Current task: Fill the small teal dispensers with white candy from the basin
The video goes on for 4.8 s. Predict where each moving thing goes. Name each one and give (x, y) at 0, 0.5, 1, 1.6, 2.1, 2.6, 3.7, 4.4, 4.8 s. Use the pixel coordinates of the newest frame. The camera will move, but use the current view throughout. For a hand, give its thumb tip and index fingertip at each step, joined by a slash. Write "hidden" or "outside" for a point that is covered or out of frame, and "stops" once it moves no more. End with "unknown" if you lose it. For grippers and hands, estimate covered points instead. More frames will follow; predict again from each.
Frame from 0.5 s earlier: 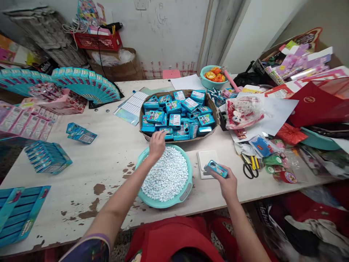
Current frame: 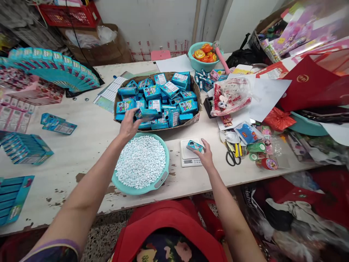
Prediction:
small teal candy dispenser: (146, 115) (183, 184) (173, 175) (139, 169) (138, 168) (140, 166) (148, 174) (129, 165) (128, 164)
left hand: (141, 121)/(139, 111) (154, 164)/(151, 156) (149, 156)/(148, 156) (124, 150)/(128, 154) (123, 147)/(128, 149) (122, 149)/(127, 149) (153, 155)/(151, 154) (120, 148)/(123, 155) (124, 146)/(125, 147)
right hand: (196, 150)/(202, 141) (178, 191)/(182, 182) (169, 176)/(175, 169) (143, 171)/(141, 163) (143, 169)/(140, 163) (143, 169)/(141, 162) (150, 182)/(153, 172) (137, 170)/(136, 162) (137, 169)/(137, 161)

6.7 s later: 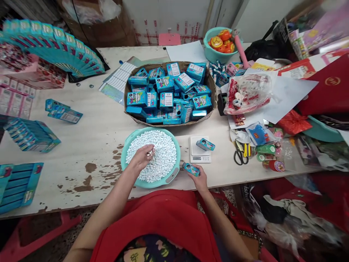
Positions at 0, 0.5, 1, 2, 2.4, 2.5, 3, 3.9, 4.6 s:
small teal candy dispenser: (206, 145) (204, 142) (162, 154) (203, 144) stops
left hand: (155, 148)/(154, 149) (156, 145)/(153, 151) (136, 135)/(150, 142) (156, 146)/(156, 149) (162, 150)/(161, 150) (159, 152)/(159, 150) (147, 150)/(148, 149) (201, 141)/(204, 143) (156, 152)/(156, 150)
right hand: (189, 173)/(194, 167) (200, 145)/(205, 140) (160, 157)/(161, 150) (215, 154)/(221, 150) (216, 166)/(216, 164) (215, 166)/(216, 164) (213, 164)/(214, 162) (219, 174)/(218, 172) (213, 169)/(212, 167)

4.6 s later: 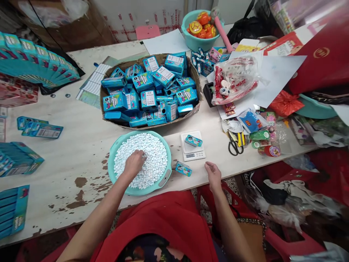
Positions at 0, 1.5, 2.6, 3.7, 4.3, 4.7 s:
small teal candy dispenser: (194, 140) hidden (82, 148) stops
small teal candy dispenser: (183, 169) (182, 168) (146, 170) (191, 142) stops
small teal candy dispenser: (137, 122) (137, 122) (137, 122) (137, 123) (159, 172) (180, 175)
right hand: (206, 165)/(207, 163) (182, 175)/(187, 164) (142, 175)/(146, 166) (187, 143)/(193, 138) (160, 173)/(166, 160) (180, 173)/(183, 167)

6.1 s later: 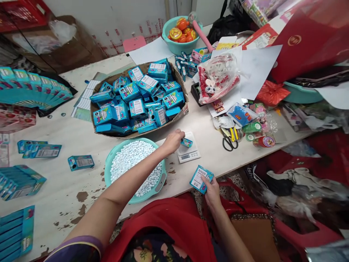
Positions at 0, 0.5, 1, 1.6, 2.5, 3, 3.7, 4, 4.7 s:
small teal candy dispenser: (186, 143) (186, 143) (186, 143) (186, 143) (186, 143) (187, 143) (72, 187) (68, 185) (56, 180)
small teal candy dispenser: (201, 179) (198, 181) (199, 181) (197, 176) (202, 178) (198, 178) (181, 167) (174, 168) (149, 169)
left hand: (179, 139)/(184, 139) (165, 141)/(167, 141) (166, 141)/(169, 139) (138, 158)/(139, 157) (175, 136)/(178, 135) (185, 144)/(187, 137) (80, 182)/(69, 187) unknown
right hand: (202, 176)/(205, 174) (200, 177)/(202, 174) (201, 178)/(204, 174) (197, 173)/(200, 170) (203, 175)/(205, 173) (201, 177)/(201, 172) (181, 172)/(186, 162) (175, 168)/(181, 159) (144, 172)/(151, 162)

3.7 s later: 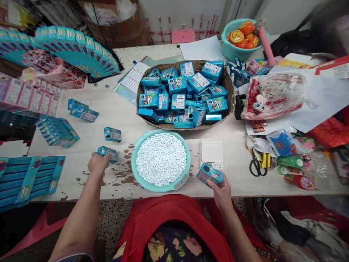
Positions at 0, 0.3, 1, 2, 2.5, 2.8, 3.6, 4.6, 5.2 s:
small teal candy dispenser: (108, 154) (108, 152) (109, 145) stops
small teal candy dispenser: (210, 175) (204, 173) (183, 166) (169, 167) (168, 166) (169, 164) (168, 163) (180, 167) (167, 168)
right hand: (209, 180)/(214, 171) (206, 174)/(211, 166) (178, 167)/(184, 159) (165, 168)/(167, 160) (164, 168)/(166, 159) (164, 167)/(166, 159) (164, 166)/(166, 158) (177, 170)/(180, 161) (164, 169)/(165, 161)

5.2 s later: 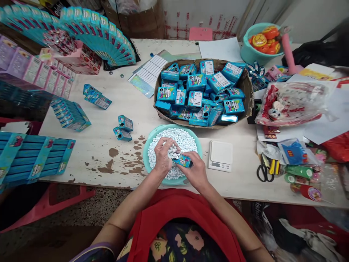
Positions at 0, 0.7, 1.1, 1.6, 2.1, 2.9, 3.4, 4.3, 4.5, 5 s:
small teal candy dispenser: (183, 161) (185, 156) (186, 157) (184, 155) (220, 156) (228, 151) stops
small teal candy dispenser: (163, 106) (163, 106) (163, 106) (163, 106) (163, 106) (190, 149) (199, 173) (188, 160) (182, 160) (182, 159)
left hand: (171, 139)/(171, 144) (177, 137)/(177, 145) (177, 134)/(176, 146) (166, 133)/(171, 144) (170, 126)/(170, 120) (181, 145)/(182, 142) (188, 161)/(189, 164) (175, 143)/(175, 146) (175, 143)/(175, 145) (176, 137)/(175, 137)
right hand: (180, 162)/(182, 154) (181, 160)/(184, 152) (182, 159)/(184, 151) (181, 160)/(184, 151) (217, 157)/(222, 151) (220, 163)/(231, 153) (204, 177)/(204, 162) (185, 161)/(188, 155) (180, 161)/(181, 155) (180, 160)/(182, 154)

